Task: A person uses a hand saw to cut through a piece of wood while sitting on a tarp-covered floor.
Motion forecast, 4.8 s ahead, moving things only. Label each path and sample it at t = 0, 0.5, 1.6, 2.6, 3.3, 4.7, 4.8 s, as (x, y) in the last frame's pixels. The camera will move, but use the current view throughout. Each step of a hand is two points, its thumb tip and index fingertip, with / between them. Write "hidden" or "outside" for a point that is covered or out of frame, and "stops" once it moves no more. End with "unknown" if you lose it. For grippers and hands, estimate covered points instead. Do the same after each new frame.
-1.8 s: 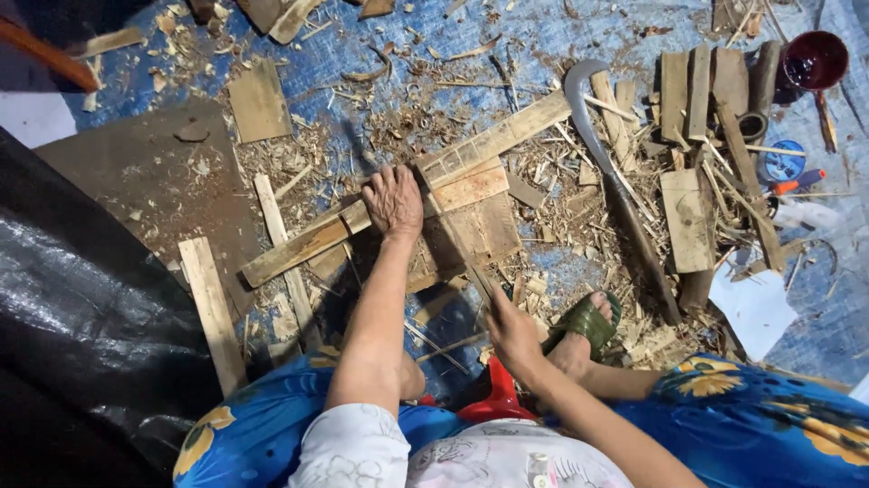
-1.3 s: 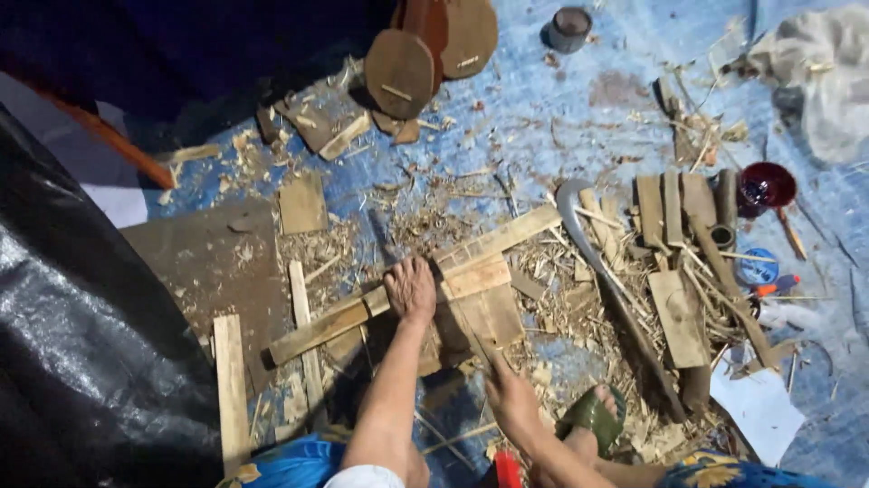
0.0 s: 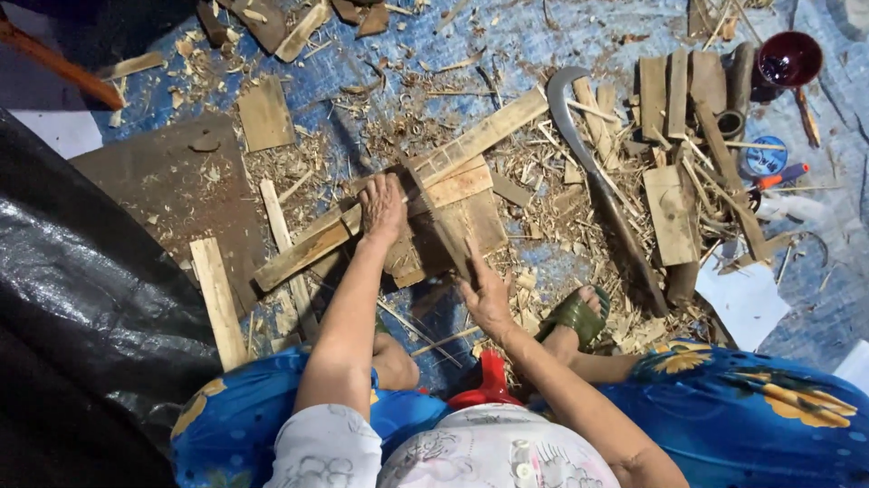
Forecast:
hand saw with wooden handle: (437, 221) (447, 210) (449, 210) (463, 180) (456, 225) (459, 230) (459, 232)
long notched wooden plank with markings: (405, 186) (417, 175) (420, 185) (420, 176) stops
left hand: (398, 200)/(393, 183) (417, 195)/(406, 171) (423, 179)/(410, 174) (428, 185)/(400, 160) (416, 170)/(408, 171) stops
right hand: (461, 281)/(469, 243) (468, 271)/(480, 250) (484, 286)/(490, 306) (495, 263)/(495, 276) (482, 295)/(488, 307) (491, 313)/(496, 311) (503, 323)/(510, 336)

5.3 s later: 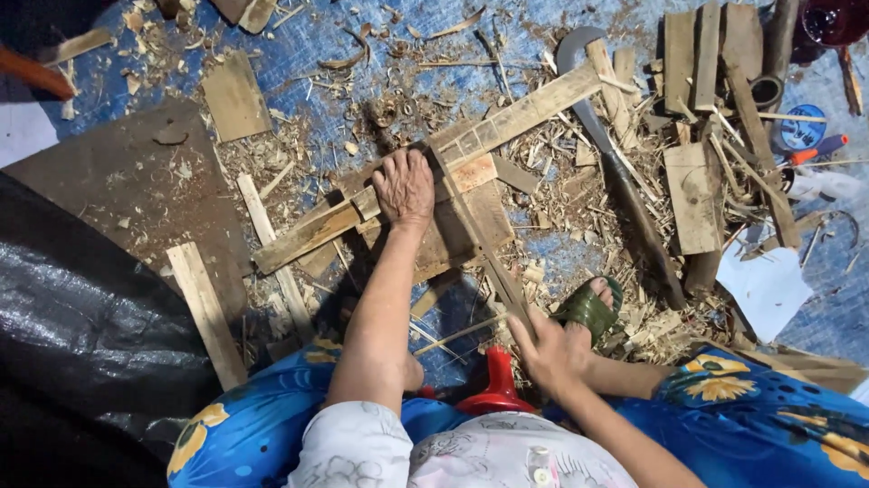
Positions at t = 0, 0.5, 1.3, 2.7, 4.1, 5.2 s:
hand saw with wooden handle: (471, 230) (499, 203) (482, 214) (462, 209) (458, 205) (486, 242)
right hand: (504, 318)/(510, 319) (521, 297)/(525, 309) (522, 296)/(523, 312) (518, 306)/(532, 319) (492, 275)/(503, 291) (516, 306)/(509, 306)

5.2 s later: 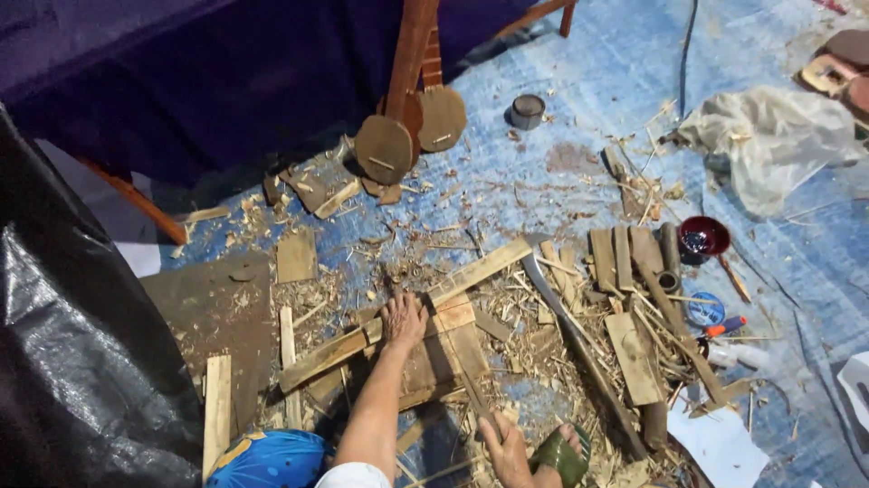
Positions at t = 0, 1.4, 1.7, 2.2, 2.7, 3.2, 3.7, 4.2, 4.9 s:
hand saw with wooden handle: (459, 363) (452, 339) (445, 323) (470, 296) (467, 312) (454, 333) (452, 338) (450, 334) (458, 350)
left hand: (426, 306)/(410, 294) (425, 294)/(418, 288) (431, 305)/(416, 289) (423, 324)/(415, 296) (422, 319)/(414, 293) (426, 316)/(415, 295) (421, 315)/(414, 293) (426, 316)/(415, 293) (418, 302)/(412, 304)
right hand: (483, 423)/(479, 425) (480, 414)/(490, 424) (479, 408)/(488, 426) (509, 394)/(506, 401) (500, 392)/(503, 409) (490, 403)/(501, 419) (493, 415)/(504, 429) (490, 415)/(505, 432) (491, 418)/(496, 435)

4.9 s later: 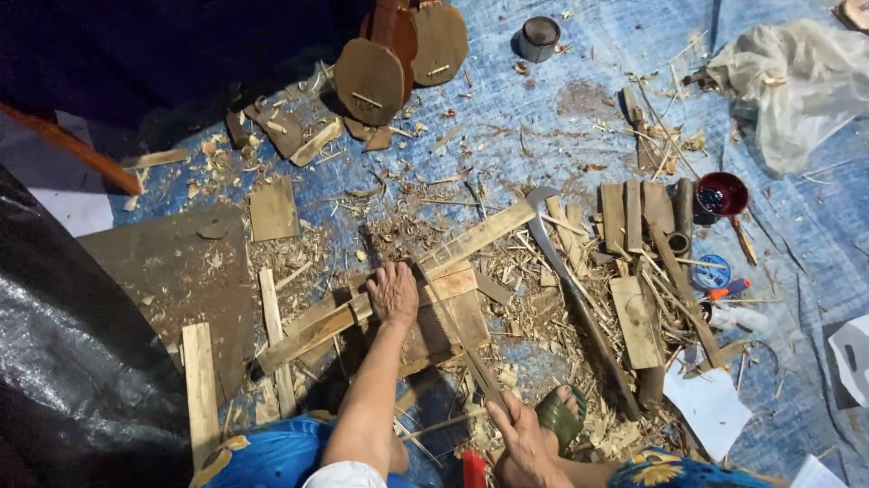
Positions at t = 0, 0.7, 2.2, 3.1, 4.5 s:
hand saw with wooden handle: (455, 329) (465, 302) (454, 295) (446, 283) (460, 302)
left hand: (408, 271)/(401, 271) (417, 274)/(404, 278) (422, 267)/(416, 260) (421, 264)/(417, 262) (417, 263)/(412, 256)
right hand: (491, 404)/(495, 419) (505, 383)/(495, 383) (500, 384)/(518, 405) (485, 365)/(500, 385) (505, 385)/(525, 410)

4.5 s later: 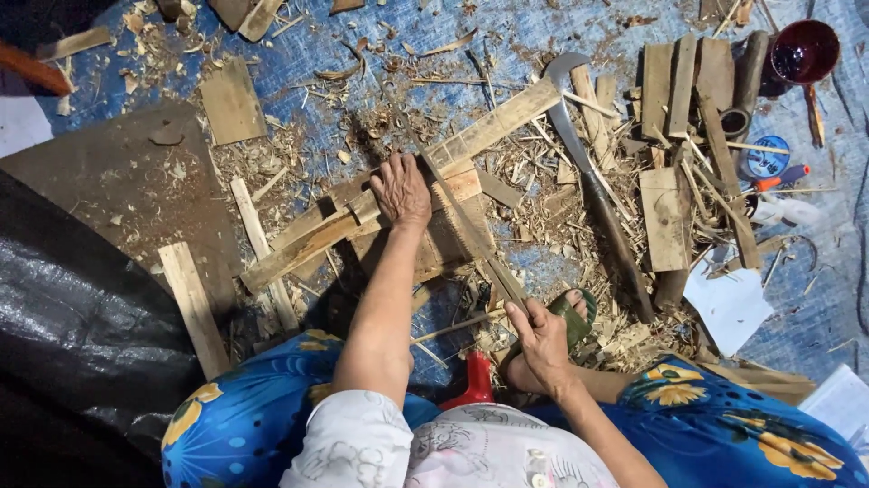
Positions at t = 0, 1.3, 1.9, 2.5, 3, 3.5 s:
hand saw with wooden handle: (462, 217) (468, 227) (452, 200) (474, 179) (470, 218) (479, 230)
right hand: (509, 307)/(529, 332) (510, 298)/(516, 319) (489, 256)/(499, 279) (505, 264)/(513, 290) (516, 302)/(529, 324) (518, 311)/(535, 335)

